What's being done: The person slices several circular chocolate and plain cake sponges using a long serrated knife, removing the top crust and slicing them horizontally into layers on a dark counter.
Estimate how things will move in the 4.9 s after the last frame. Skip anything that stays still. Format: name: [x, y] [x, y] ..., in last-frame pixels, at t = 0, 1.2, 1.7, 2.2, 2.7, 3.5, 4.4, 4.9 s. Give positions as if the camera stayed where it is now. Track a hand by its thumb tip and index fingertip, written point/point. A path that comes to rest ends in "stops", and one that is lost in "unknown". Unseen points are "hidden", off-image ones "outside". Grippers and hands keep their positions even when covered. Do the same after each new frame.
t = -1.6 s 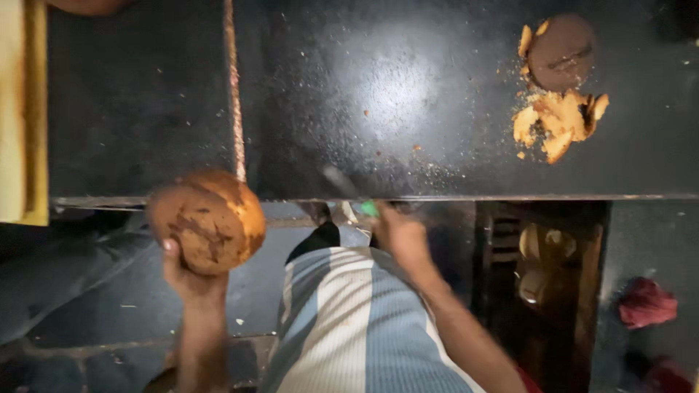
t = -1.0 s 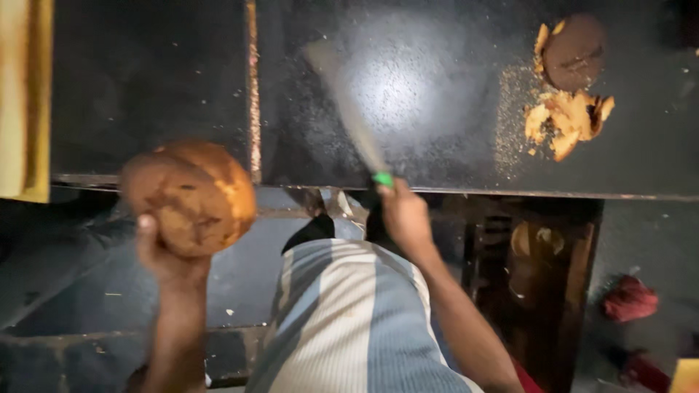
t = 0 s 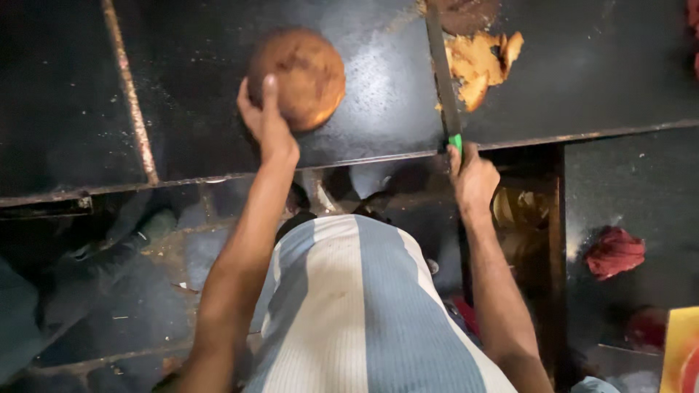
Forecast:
long serrated knife with green handle: [443, 82] [556, 97] [552, 77] [537, 63] [456, 64] [420, 58] stops
round plain sponge cake: [297, 80] [273, 84] [273, 84] [273, 84] [331, 50] [420, 26] [408, 28] [402, 24]
left hand: [267, 82]/[250, 78] outside outside [361, 13]/outside [333, 62]/[291, 46] [392, 32]/[380, 3] [387, 26]/[382, 0] [392, 21]/outside
right hand: [451, 150]/[463, 158] [518, 174]/[502, 171] [517, 137]/[510, 133] [486, 129]/[504, 117] [436, 158]/[444, 147] [442, 116]/[439, 98] stops

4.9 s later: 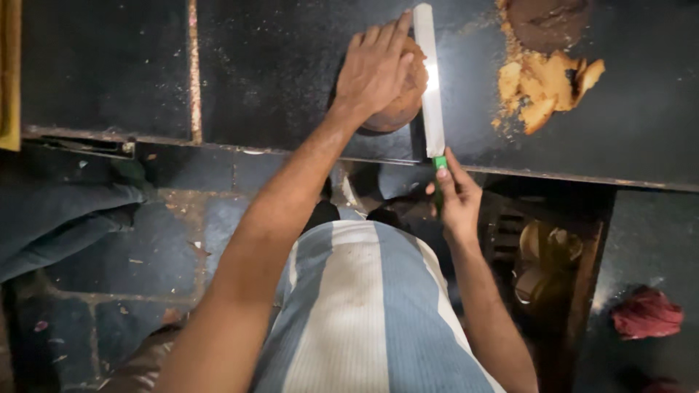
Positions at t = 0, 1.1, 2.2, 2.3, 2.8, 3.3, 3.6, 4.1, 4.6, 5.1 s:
long serrated knife with green handle: [433, 104] [416, 104] [402, 142] [385, 90] [360, 95] [438, 89] [452, 64] [497, 77] [481, 96] [436, 91]
round plain sponge cake: [387, 85] [394, 97] [391, 100] [386, 91] [361, 90] [382, 77] [341, 15] [328, 87] [337, 87] [393, 64]
left hand: [411, 59]/[406, 9] [368, 65]/[353, 31] [373, 77]/[354, 40] [373, 102]/[348, 62] [379, 134]/[341, 82] [373, 91]/[339, 70] [364, 47]/outside [430, 44]/outside [430, 47]/[407, 0] [408, 56]/[390, 11]
right hand: [440, 166]/[445, 144] [429, 151]/[432, 132] [413, 185]/[417, 163] [409, 159]/[411, 138] [394, 174]/[395, 152] [444, 165]/[447, 145] [455, 150]/[459, 130] [493, 161]/[502, 132] [483, 169]/[487, 148] [439, 167]/[446, 145]

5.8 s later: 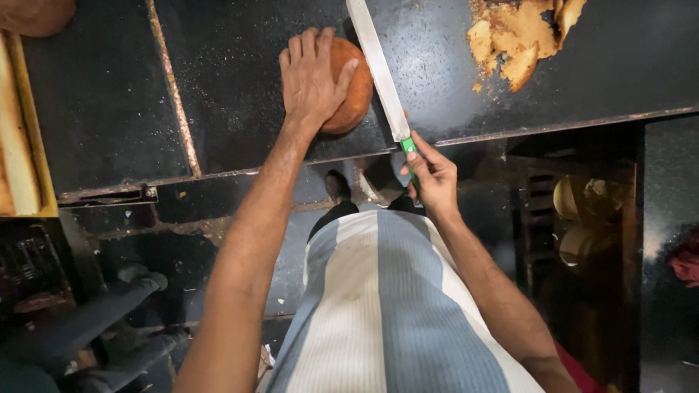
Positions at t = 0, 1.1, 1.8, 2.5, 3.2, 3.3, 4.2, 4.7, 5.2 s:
long serrated knife with green handle: [386, 87] [389, 96] [378, 96] [373, 87] [367, 107] [359, 100] [332, 92] [432, 20] [370, 44]
round plain sponge cake: [333, 86] [337, 87] [334, 86] [339, 71] [344, 71] [341, 68] [338, 57] [326, 45] [372, 19]
left hand: [355, 62]/[329, 28] [358, 62]/[329, 28] [347, 56]/[326, 22] [330, 60]/[304, 25] [296, 61]/[272, 35] [309, 69]/[291, 38] [333, 113]/[295, 83] [320, 77]/[278, 63] [353, 68]/[321, 39]
right hand: [409, 155]/[411, 134] [409, 152]/[410, 132] [402, 154]/[404, 132] [394, 136]/[396, 117] [395, 160]/[395, 138] [385, 143]/[386, 122] [377, 144]/[375, 124] [461, 81]/[455, 61] [415, 116]/[414, 97]

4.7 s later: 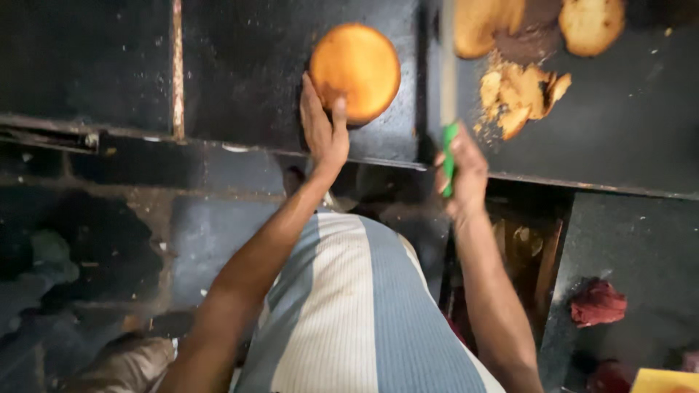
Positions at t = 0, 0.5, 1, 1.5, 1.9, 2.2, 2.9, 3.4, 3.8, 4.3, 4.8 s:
long serrated knife with green handle: [448, 87] [390, 87] [375, 106] [396, 88] [282, 150] [378, 128] [354, 120] [343, 115] [336, 108] [331, 102] [322, 151]
round plain sponge cake: [355, 74] [399, 67] [398, 60] [346, 32] [149, 5] [280, 99] [320, 112] [317, 115] [316, 110] [315, 100] [317, 103]
small brown crust scrap: hidden hidden [372, 72] [419, 63] [380, 73] stops
left hand: [341, 100]/[305, 73] [371, 102]/[349, 67] [382, 107]/[348, 65] [337, 63]/outside outside [263, 153]/[265, 114] [333, 101]/[330, 68] [332, 93]/[320, 63] [315, 80]/[292, 70] [295, 78]/[273, 75] [288, 85]/[272, 68]
right hand: [458, 144]/[455, 125] [411, 159]/[413, 143] [393, 167]/[394, 150] [391, 161]/[406, 143] [322, 209]/[321, 197] [386, 194]/[398, 178] [356, 179]/[360, 164] [347, 174]/[352, 157] [346, 169]/[347, 154] [344, 166]/[349, 149] [337, 205]/[339, 187]

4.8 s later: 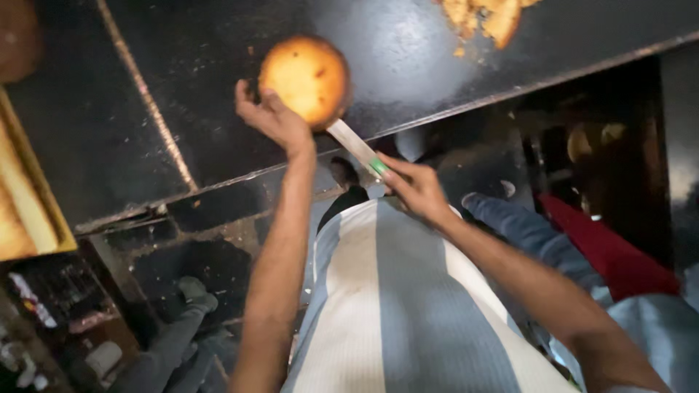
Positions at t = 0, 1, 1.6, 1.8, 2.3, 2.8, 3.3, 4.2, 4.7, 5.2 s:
long serrated knife with green handle: [336, 129] [330, 168] [335, 71] [332, 52] [329, 73] [327, 91] [324, 74] [282, 52] [282, 73] outside
round plain sponge cake: [305, 83] [298, 74] [274, 81] [284, 79] [283, 80] [273, 61] [293, 62] [275, 25] [287, 11] outside
pale round sponge layer: hidden [254, 66] [158, 62] stops
left hand: [269, 85]/[247, 79] [239, 63]/[212, 44] [281, 62]/[251, 24] [296, 65]/[267, 26] [297, 67]/[268, 31] [270, 35]/[231, 20] [265, 49]/[237, 50] [250, 64]/[230, 51] [224, 96]/[211, 65] outside
right hand: [380, 172]/[374, 152] [406, 196]/[394, 178] [369, 138]/[367, 120] [364, 125]/[362, 105] [365, 148]/[363, 127] [370, 157]/[366, 135] [362, 138]/[357, 118] [333, 107]/[328, 89] [350, 129]/[345, 111] outside

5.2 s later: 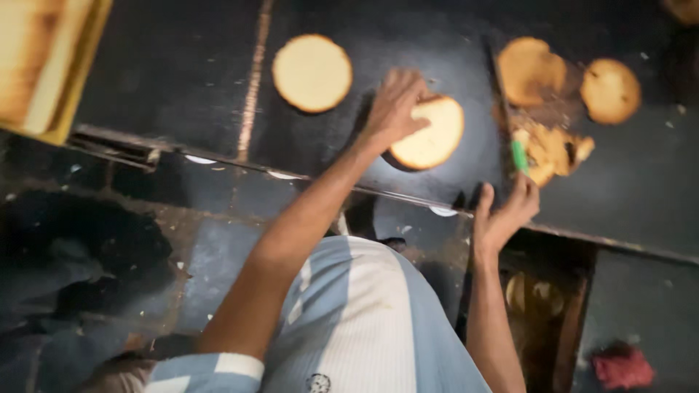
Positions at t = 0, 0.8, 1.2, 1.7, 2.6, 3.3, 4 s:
long serrated knife with green handle: [507, 115] [536, 143] stops
round plain sponge cake: [426, 131] [452, 139] [440, 155] [435, 156] outside hidden hidden
pale round sponge layer: [312, 73] [348, 118] [442, 151] [439, 155] outside hidden hidden
left hand: [424, 121]/[420, 96] [334, 113]/[319, 95] [429, 130]/[422, 105] [426, 160]/[414, 141] outside outside [340, 121]/[319, 85]
right hand: [485, 185]/[517, 171] [455, 164]/[478, 157] [454, 155]/[479, 137] [457, 156]/[478, 143] [609, 176]/[630, 163] outside [548, 154]/[564, 143]

